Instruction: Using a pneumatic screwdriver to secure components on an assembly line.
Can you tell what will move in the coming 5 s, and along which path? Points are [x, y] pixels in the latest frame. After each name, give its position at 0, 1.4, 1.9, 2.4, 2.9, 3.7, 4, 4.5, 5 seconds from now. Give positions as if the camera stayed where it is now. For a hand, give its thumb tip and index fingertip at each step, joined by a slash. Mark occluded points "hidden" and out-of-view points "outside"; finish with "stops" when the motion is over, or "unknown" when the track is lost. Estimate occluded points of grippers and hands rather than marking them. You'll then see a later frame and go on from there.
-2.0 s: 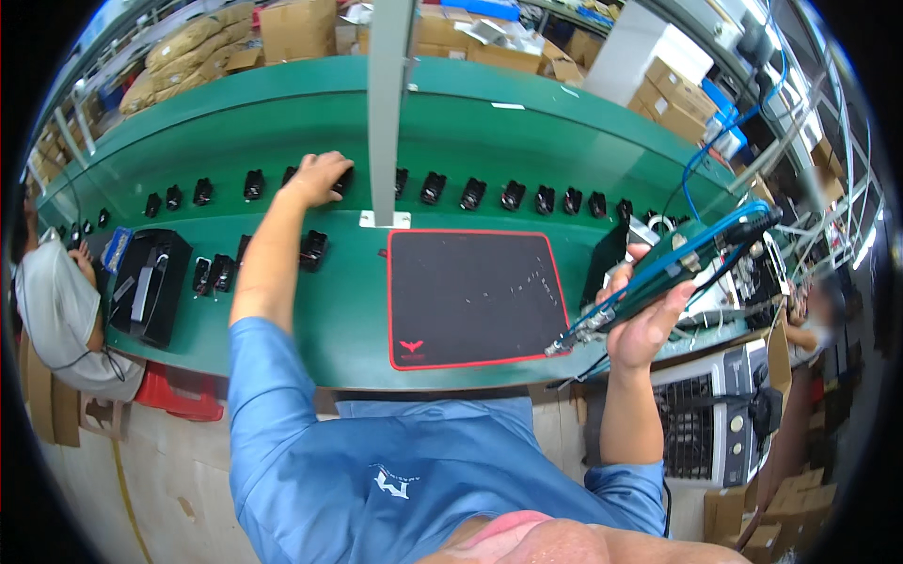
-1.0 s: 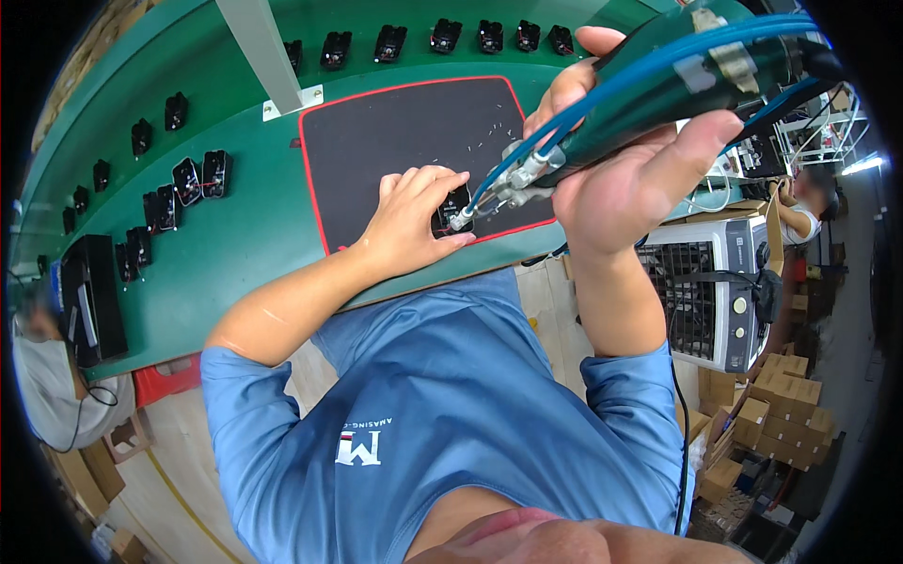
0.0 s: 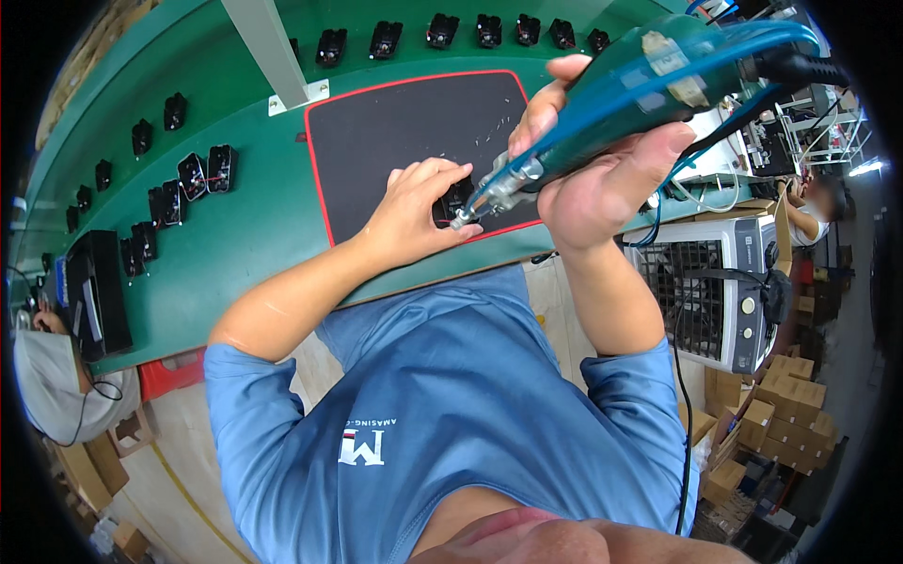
green pneumatic screwdriver: [621, 106] [582, 77] [681, 99] [680, 114] [679, 92] [638, 105] [628, 102] [622, 86] [617, 91]
black mouse shell: [453, 202] [451, 204] [210, 93] [177, 106] stops
black mouse shell: [293, 52] [293, 52] [293, 52] [260, 67] [383, 167] [463, 197] [462, 197] [466, 208] [465, 208]
left hand: [469, 236]/[467, 172] [469, 231]/[464, 177] [236, 110]/[230, 66] [271, 92]/[277, 40] [401, 200]/[399, 122] [470, 235]/[469, 171] [470, 234]/[469, 170] [470, 239]/[473, 179] [472, 238]/[474, 179]
right hand: [719, 155]/[551, 59] [674, 117]/[512, 39] [729, 108]/[649, 40] [727, 136]/[636, 78] [747, 128]/[610, 33] [722, 155]/[565, 59] [710, 148]/[554, 64] [717, 139]/[536, 41] [699, 149]/[526, 62]

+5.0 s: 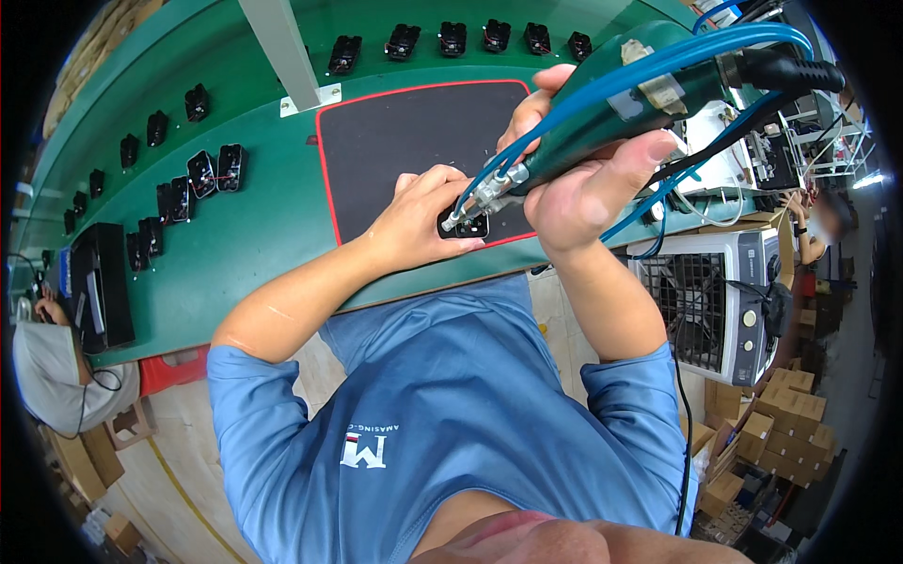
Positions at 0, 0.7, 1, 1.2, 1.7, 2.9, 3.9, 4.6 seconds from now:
green pneumatic screwdriver: [618, 104] [734, 120] [684, 129] [701, 140] [679, 107] [639, 119] [606, 99] [661, 96]
black mouse shell: [467, 217] [167, 144] [207, 88] stops
black mouse shell: [310, 57] [310, 57] [310, 57] [261, 74] [367, 179] [468, 205] [473, 215] [464, 216]
left hand: [474, 247]/[478, 189] [252, 143]/[266, 87] [249, 104]/[257, 61] [278, 97]/[290, 46] [341, 236]/[350, 140] [483, 243]/[478, 175] [486, 247]/[479, 186] [476, 254]/[482, 192]
right hand: [698, 162]/[530, 74] [795, 146]/[679, 58] [733, 146]/[646, 92] [746, 165]/[653, 105] [726, 138]/[627, 61] [718, 169]/[565, 79] [682, 141]/[527, 73] [749, 150]/[577, 44]

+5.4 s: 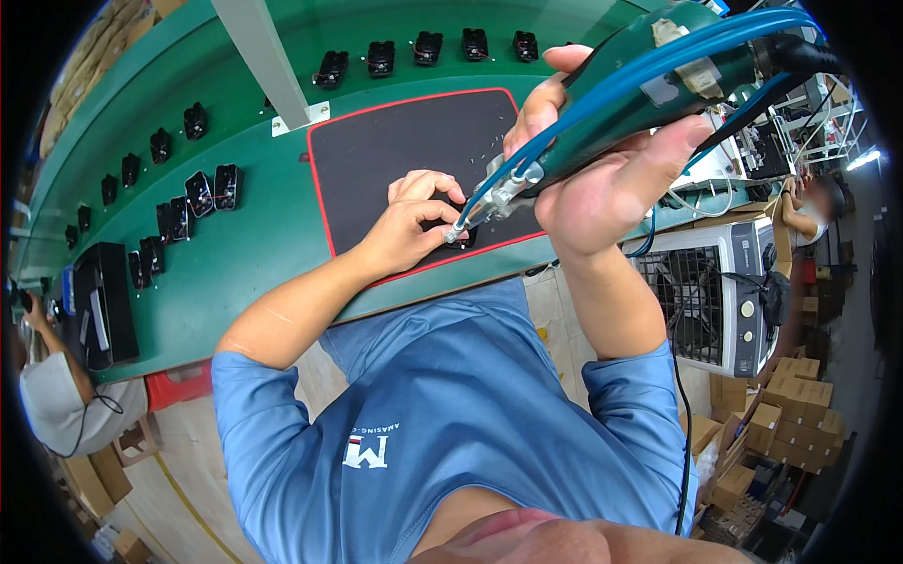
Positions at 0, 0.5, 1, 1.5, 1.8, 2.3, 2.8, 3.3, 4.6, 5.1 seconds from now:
green pneumatic screwdriver: [635, 96] [625, 98] [601, 113] [601, 118] [594, 115] [579, 97] [675, 133] [670, 144] [616, 118] [605, 119]
black mouse shell: [454, 230] [456, 228] [465, 232] [463, 228] [463, 227] [458, 221] [204, 111] [189, 123] stops
black mouse shell: [305, 76] [305, 76] [305, 76] [305, 76] [305, 76] [305, 76] [305, 76] [239, 102] [458, 218] [460, 216]
left hand: [456, 238]/[459, 229] [459, 241]/[459, 226] [471, 268]/[473, 185] [472, 253]/[470, 185] [475, 253]/[473, 185] [470, 249]/[469, 180] [214, 128]/[214, 78] [251, 120]/[263, 74] [473, 254]/[467, 188] [469, 254]/[466, 190]
right hand: [728, 143]/[545, 52] [718, 144]/[544, 56] [685, 155]/[520, 73] [688, 161]/[517, 78] [682, 156]/[513, 82] [670, 128]/[509, 67] [739, 152]/[623, 84] [735, 173]/[627, 97] [703, 159]/[545, 76] [686, 168]/[530, 96]

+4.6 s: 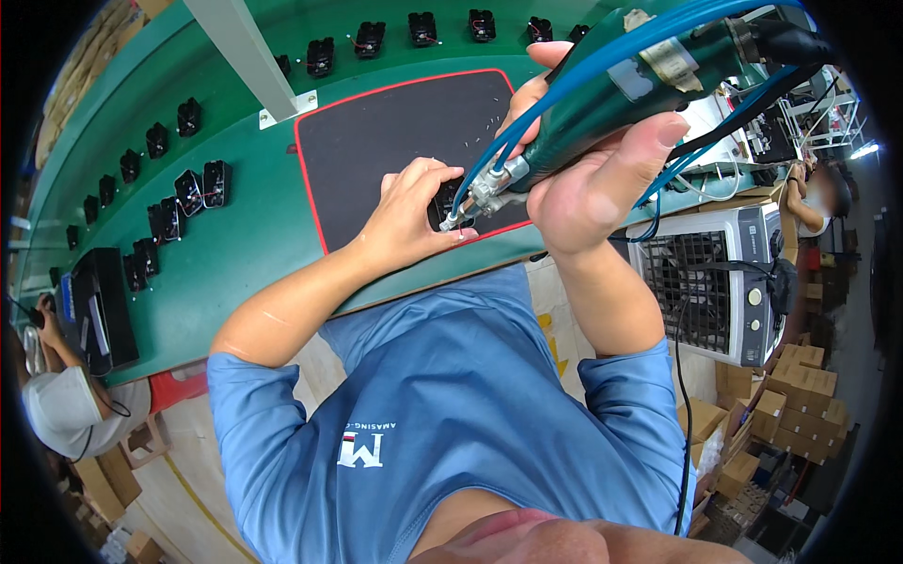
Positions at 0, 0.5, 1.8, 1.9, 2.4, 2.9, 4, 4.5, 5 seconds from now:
green pneumatic screwdriver: [610, 93] [598, 94] [560, 63] [635, 49] [653, 91] [689, 128] [654, 86] [633, 88] [617, 101]
black mouse shell: [449, 206] [450, 203] [446, 215] [435, 211] [198, 108] hidden [182, 126] stops
black mouse shell: [282, 66] [282, 66] [282, 66] [282, 66] [282, 66] [208, 100] [459, 212] stops
left hand: [467, 242]/[459, 173] [463, 242]/[458, 176] [460, 236]/[454, 174] [459, 242]/[455, 168] [218, 123]/[215, 81] [234, 111]/[226, 68] [479, 249]/[470, 178] stops
right hand: [710, 138]/[530, 50] [691, 148]/[515, 73] [641, 90]/[478, 50] [742, 85]/outside [716, 107]/[604, 56] [738, 152]/[638, 88] [790, 148]/[563, 6] [748, 130]/[546, 30] [715, 145]/[534, 56]

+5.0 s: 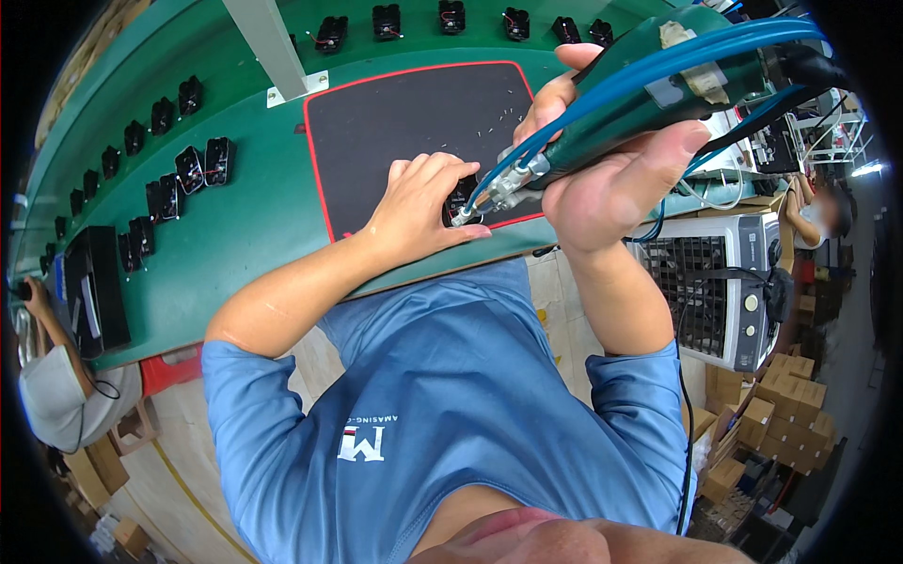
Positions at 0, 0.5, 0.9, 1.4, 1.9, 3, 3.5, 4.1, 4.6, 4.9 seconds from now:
green pneumatic screwdriver: [635, 99] [656, 78] [622, 71] [608, 73] [642, 61] [615, 73] [668, 18] [653, 15] [665, 16] [657, 14]
right hand: [729, 149]/[553, 48] [752, 136]/[567, 28] [728, 111]/[528, 25] [715, 117]/[524, 37] [797, 154]/outside [714, 120]/[526, 35] [757, 42]/outside [732, 33]/outside [750, 29]/outside [744, 23]/outside

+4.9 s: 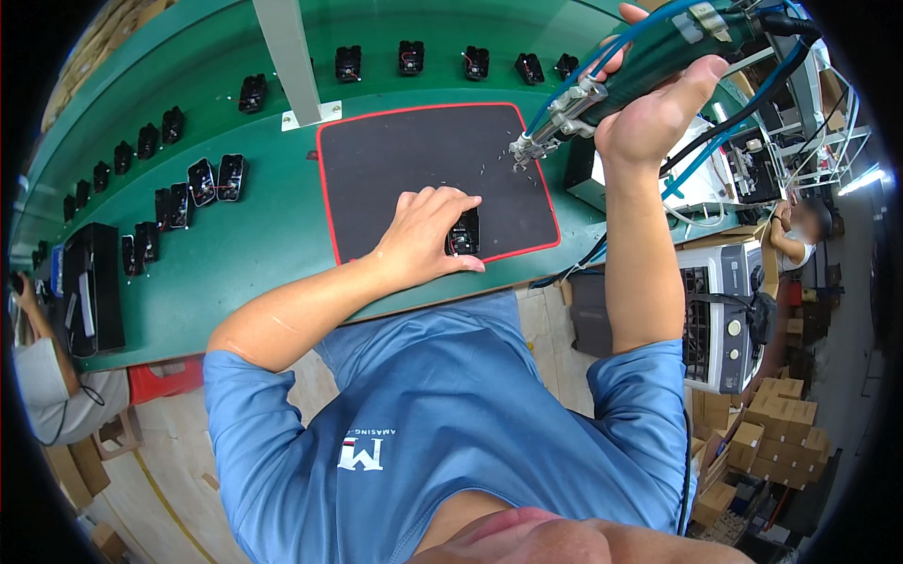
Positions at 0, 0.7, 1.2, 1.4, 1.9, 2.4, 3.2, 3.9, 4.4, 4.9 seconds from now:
green pneumatic screwdriver: [649, 66] [659, 71] [640, 69] [633, 80] [643, 66] [640, 110] [618, 133] [615, 142] [600, 142] [680, 139]
black mouse shell: [461, 233] [468, 233] [468, 233] [468, 233] [468, 233] [468, 233] [468, 236] [468, 236] [463, 238] [175, 114]
left hand: [477, 270]/[475, 200] [499, 181]/[505, 173] [511, 179]/[517, 151] [464, 186]/[472, 153] [495, 187]/[492, 173] [438, 278]/[461, 193] [478, 281]/[471, 207] [479, 280]/[472, 207] [477, 270]/[466, 203] [184, 137]/[179, 94]
right hand: [725, 71]/[638, 17] [739, 91]/[617, 20] [700, 81]/[605, 29] [688, 91]/[599, 44] [708, 84]/[603, 27] [702, 123]/[590, 72] [708, 172]/[547, 85] [703, 182]/[539, 93] [682, 184]/[539, 109] [749, 159]/[642, 89]

